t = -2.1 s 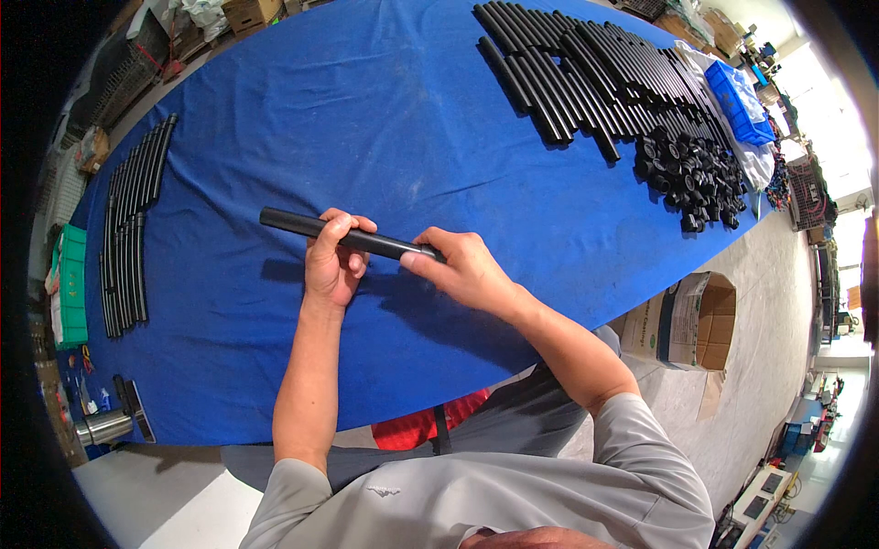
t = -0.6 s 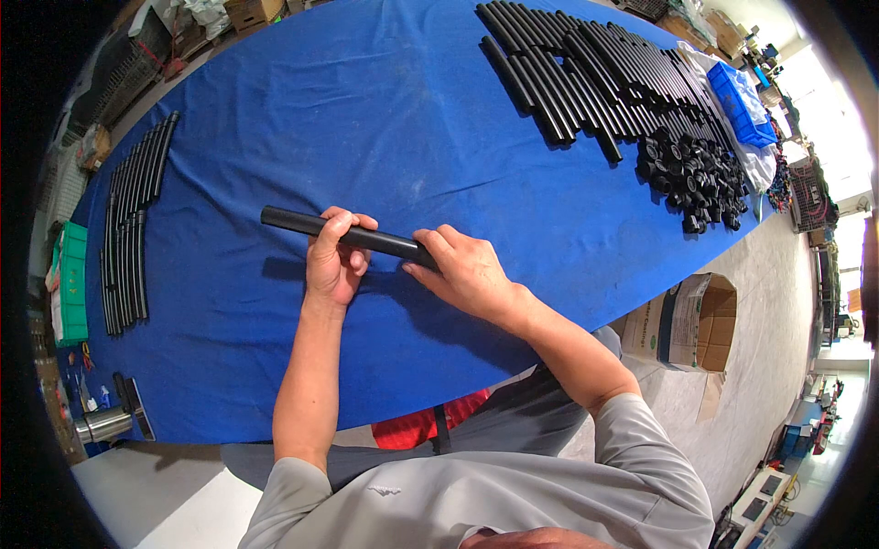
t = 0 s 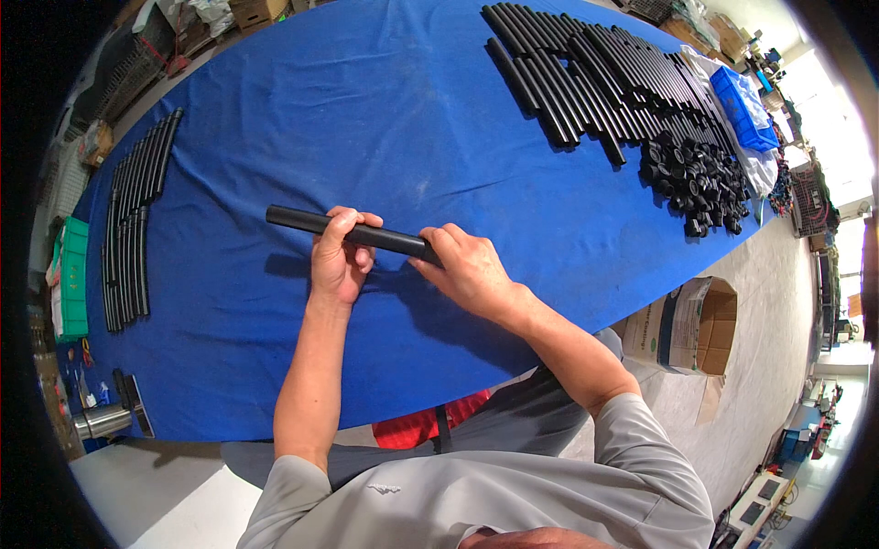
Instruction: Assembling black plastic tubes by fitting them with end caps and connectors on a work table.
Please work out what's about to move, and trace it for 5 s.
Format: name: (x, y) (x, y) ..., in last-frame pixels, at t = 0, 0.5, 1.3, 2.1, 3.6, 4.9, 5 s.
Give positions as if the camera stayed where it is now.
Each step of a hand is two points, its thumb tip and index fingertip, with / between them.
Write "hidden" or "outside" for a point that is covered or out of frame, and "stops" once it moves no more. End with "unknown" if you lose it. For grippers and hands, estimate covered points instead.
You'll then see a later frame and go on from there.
right hand: (416, 264)/(426, 243) (415, 260)/(423, 244) (415, 256)/(419, 248) (417, 265)/(423, 241) (414, 252)/(420, 266) (414, 255)/(428, 262) (412, 260)/(427, 250)

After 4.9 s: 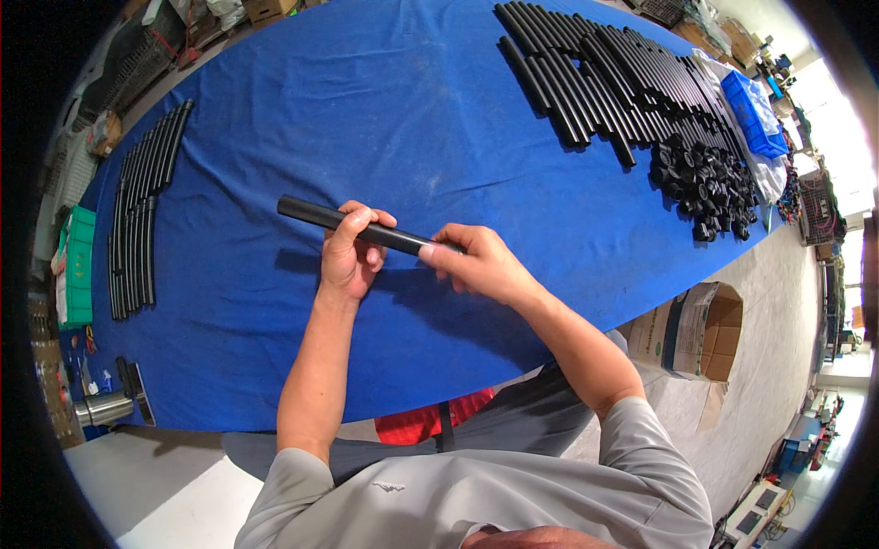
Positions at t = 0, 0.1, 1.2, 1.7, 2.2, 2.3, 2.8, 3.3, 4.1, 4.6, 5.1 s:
right hand: (424, 251)/(437, 258) (422, 255)/(437, 246) (424, 266)/(437, 239) (424, 265)/(433, 245) (425, 263)/(439, 234) (424, 264)/(438, 239) (428, 260)/(436, 239) (427, 258)/(439, 241) (428, 263)/(440, 244) stops

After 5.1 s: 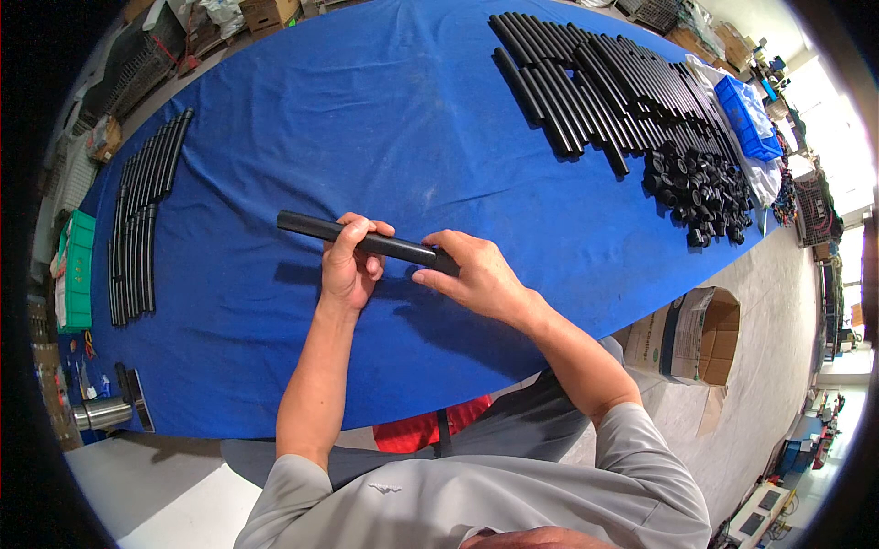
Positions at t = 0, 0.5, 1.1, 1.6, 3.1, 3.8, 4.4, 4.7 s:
black plastic tube: (367, 242) (364, 242) (363, 243) (345, 247) (427, 400) (499, 405) (519, 390) (523, 384)
black plastic end cap: (446, 261) (442, 262) (440, 263) (427, 265) (491, 349) (473, 298) (517, 287) (523, 285)
left hand: (362, 220)/(365, 228) (361, 219)/(364, 228) (360, 219)/(364, 227) (362, 219)/(367, 227) (358, 331)/(358, 314) (404, 359)/(411, 340) (425, 353)/(440, 332) (428, 355)/(440, 335)
right hand: (422, 270)/(433, 260) (424, 271)/(435, 252) (424, 272)/(434, 253) (424, 271)/(434, 255) (433, 300)/(418, 273) (439, 206)/(391, 220) (415, 234)/(419, 233) (418, 239)/(421, 236)

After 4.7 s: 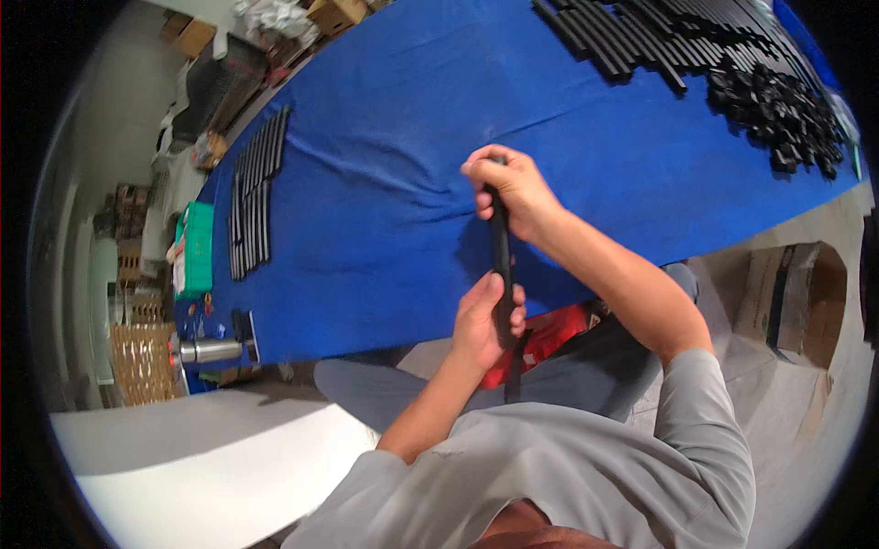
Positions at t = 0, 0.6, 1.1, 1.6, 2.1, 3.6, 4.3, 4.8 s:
black plastic tube: (501, 253) (498, 259) (461, 239) (281, 212) (272, 209) (267, 225) stops
black plastic end cap: (494, 163) (490, 165) (452, 157) (276, 184) (269, 185) (266, 193) stops
black plastic tube: (560, 29) (560, 29) (560, 29) (560, 29) (560, 29) (560, 29) (560, 29) (533, 34)
left hand: (488, 276)/(506, 261) (475, 279)/(490, 264) (464, 264)/(471, 254) (295, 230)/(283, 229) (281, 226)/(270, 225) (443, 143)/(438, 133) (447, 143)/(443, 138) (453, 144)/(450, 142)
right hand: (464, 167)/(470, 167) (451, 169)/(459, 169) (479, 144)/(479, 141) (488, 187)/(489, 147) (503, 190)/(501, 153) (475, 188)/(483, 168) (519, 106)/(528, 79) (548, 60)/(549, 52)

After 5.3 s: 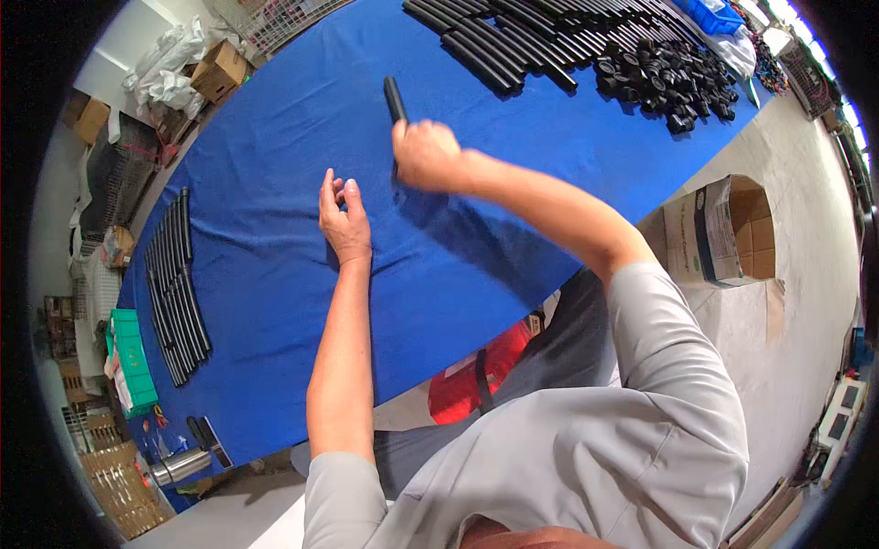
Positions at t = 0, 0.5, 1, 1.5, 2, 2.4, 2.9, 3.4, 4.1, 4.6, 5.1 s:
black plastic tube: (401, 124) (376, 219) (375, 219) (373, 216) (366, 215) (341, 301) (381, 351) (383, 366) (393, 357) (350, 357) (396, 359)
black plastic end cap: hidden hidden hidden (543, 91) (454, 186) (452, 209) stops
left hand: (357, 180)/(338, 170) (374, 186)/(351, 168) (372, 186)/(344, 170) (374, 184)/(345, 171) (363, 183)/(341, 180) (311, 273)/(319, 279) (326, 372)/(344, 364) (339, 395)/(356, 380) (338, 393)/(369, 373) (363, 367)/(347, 339) (390, 374)/(374, 354)
right hand: (411, 153)/(414, 139) (558, 121)/(563, 108) (655, 86)/(665, 79) (557, 83)/(545, 80) (445, 197)/(444, 174) (444, 224)/(433, 177) (400, 360)/(379, 336) (398, 368)/(380, 347) (397, 367)/(389, 341) (404, 378)/(387, 343) (410, 372)/(388, 348)

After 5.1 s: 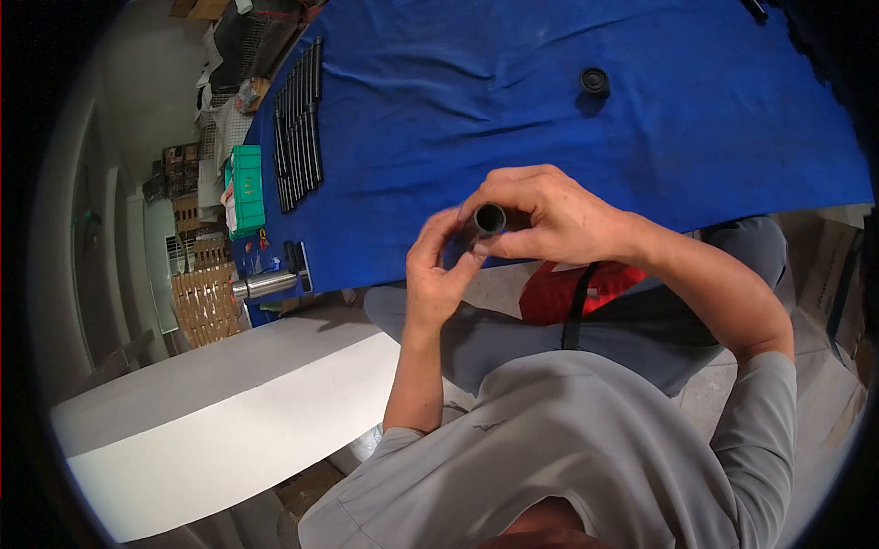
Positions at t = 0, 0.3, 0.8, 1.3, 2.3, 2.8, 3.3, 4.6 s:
black plastic tube: (474, 232) (474, 220) (469, 245) (471, 270) (457, 126) (429, 142) (413, 148) (434, 83)
black plastic end cap: (593, 82) (593, 82) (593, 82) (593, 82) (593, 82) (536, 110) (518, 126) (545, 83)
left hand: (476, 247)/(466, 221) (467, 259)/(500, 240) (430, 279)/(439, 249) (433, 284)/(460, 259) (460, 119)/(455, 107) (419, 136)/(422, 126) (402, 146)/(401, 130) (444, 73)/(439, 70)
right hand: (487, 252)/(472, 217) (487, 229)/(479, 196) (483, 258)/(466, 226) (483, 287)/(473, 260) (586, 87)/(597, 59) (543, 123)/(530, 99) (525, 131)/(500, 115) (530, 95)/(534, 86)

